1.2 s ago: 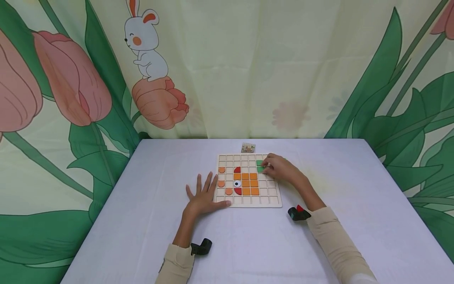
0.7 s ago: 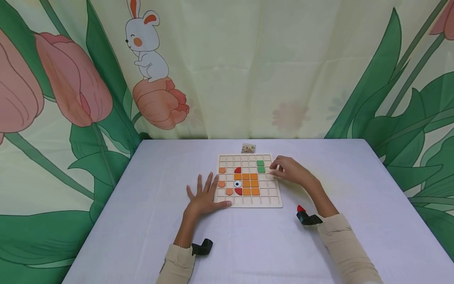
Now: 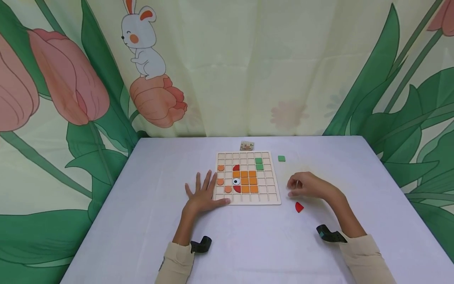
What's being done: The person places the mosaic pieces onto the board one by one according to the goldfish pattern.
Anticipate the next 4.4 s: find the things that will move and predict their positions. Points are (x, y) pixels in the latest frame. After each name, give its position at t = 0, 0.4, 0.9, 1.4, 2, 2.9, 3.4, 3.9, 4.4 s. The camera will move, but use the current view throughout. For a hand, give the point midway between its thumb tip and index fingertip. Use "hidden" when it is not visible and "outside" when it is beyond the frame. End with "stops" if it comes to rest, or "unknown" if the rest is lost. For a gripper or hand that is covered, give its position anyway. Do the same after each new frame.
red quarter-circle mosaic piece: (299, 207) (298, 207) (299, 206) (296, 199) (294, 196) (295, 195) (294, 195) (283, 188) (267, 185)
right hand: (291, 193) (301, 204) (300, 208) (299, 201) (297, 199) (296, 199) (295, 199) (285, 191) (267, 190)

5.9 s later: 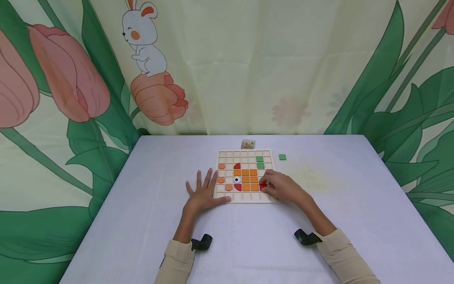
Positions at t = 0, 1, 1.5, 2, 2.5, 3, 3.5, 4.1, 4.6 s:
green square mosaic piece: (282, 157) (282, 157) (282, 157) (283, 157) (282, 158) (281, 159) (272, 162) (268, 165) (268, 165)
right hand: (264, 189) (267, 182) (281, 165) (285, 157) (285, 159) (285, 160) (275, 164) (270, 166) (269, 166)

